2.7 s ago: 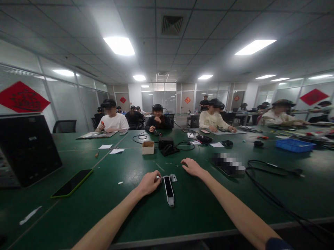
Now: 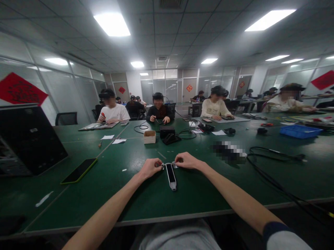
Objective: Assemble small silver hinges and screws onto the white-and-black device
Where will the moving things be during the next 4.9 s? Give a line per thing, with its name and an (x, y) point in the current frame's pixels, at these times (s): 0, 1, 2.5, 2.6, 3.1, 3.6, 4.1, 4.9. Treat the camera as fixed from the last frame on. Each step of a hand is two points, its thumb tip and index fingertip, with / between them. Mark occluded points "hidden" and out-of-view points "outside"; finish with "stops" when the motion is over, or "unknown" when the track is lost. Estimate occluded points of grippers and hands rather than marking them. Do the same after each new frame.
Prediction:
right hand: (176, 164)/(175, 164) (191, 155)/(189, 154) (175, 165)/(176, 164) (175, 165)/(175, 164) (174, 163)/(175, 164) (175, 165)/(175, 164) (175, 165)/(175, 164) (174, 163)/(174, 163)

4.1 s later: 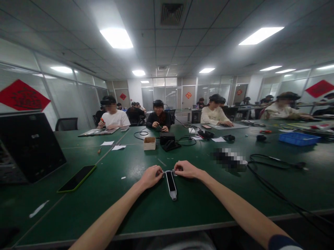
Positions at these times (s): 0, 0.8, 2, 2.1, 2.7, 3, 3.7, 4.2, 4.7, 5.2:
right hand: (175, 173)/(175, 172) (174, 170)/(175, 171) (179, 162)/(178, 158) (179, 162)/(178, 160) (168, 170)/(168, 169) (167, 171)/(166, 171) (173, 171)/(173, 171) (173, 172)/(173, 172) (174, 171)/(174, 170) (197, 155)/(206, 152)

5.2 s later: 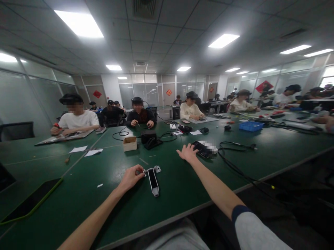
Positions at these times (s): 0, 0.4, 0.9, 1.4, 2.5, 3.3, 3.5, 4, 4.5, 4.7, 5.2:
right hand: (178, 150)/(185, 147) (181, 148)/(189, 147) (182, 148)/(190, 146) (181, 148)/(189, 146) (182, 148)/(190, 146) (183, 147)/(191, 146) (182, 147)/(190, 146) (164, 156)/(165, 154) (157, 170)/(156, 170) stops

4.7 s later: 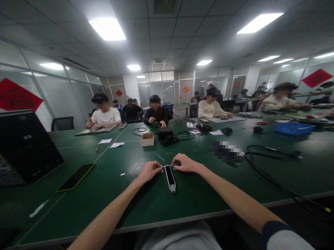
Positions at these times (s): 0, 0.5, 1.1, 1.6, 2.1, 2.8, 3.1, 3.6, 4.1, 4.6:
white-and-black device: (170, 178) (170, 178) (170, 178) (170, 178) (170, 178) (170, 178) (170, 178) (170, 177) (190, 148) (195, 145)
small silver hinge: (162, 169) (162, 169) (162, 169) (162, 169) (162, 170) (161, 169) (161, 169) (161, 170) (182, 145) (189, 143)
right hand: (174, 167)/(174, 166) (174, 167)/(173, 166) (174, 167)/(173, 166) (173, 166)/(173, 165) (174, 165)/(173, 165) (175, 160)/(174, 161) (170, 161)/(171, 162) (167, 174)/(167, 164) (187, 147)/(190, 144) (193, 143)/(196, 141)

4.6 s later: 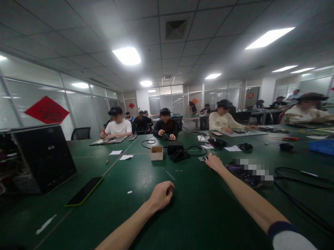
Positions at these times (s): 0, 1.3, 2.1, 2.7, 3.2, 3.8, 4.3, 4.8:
right hand: (207, 160)/(210, 158) (208, 161)/(203, 156) (207, 161)/(202, 156) (205, 160)/(205, 154) (204, 158)/(214, 155) stops

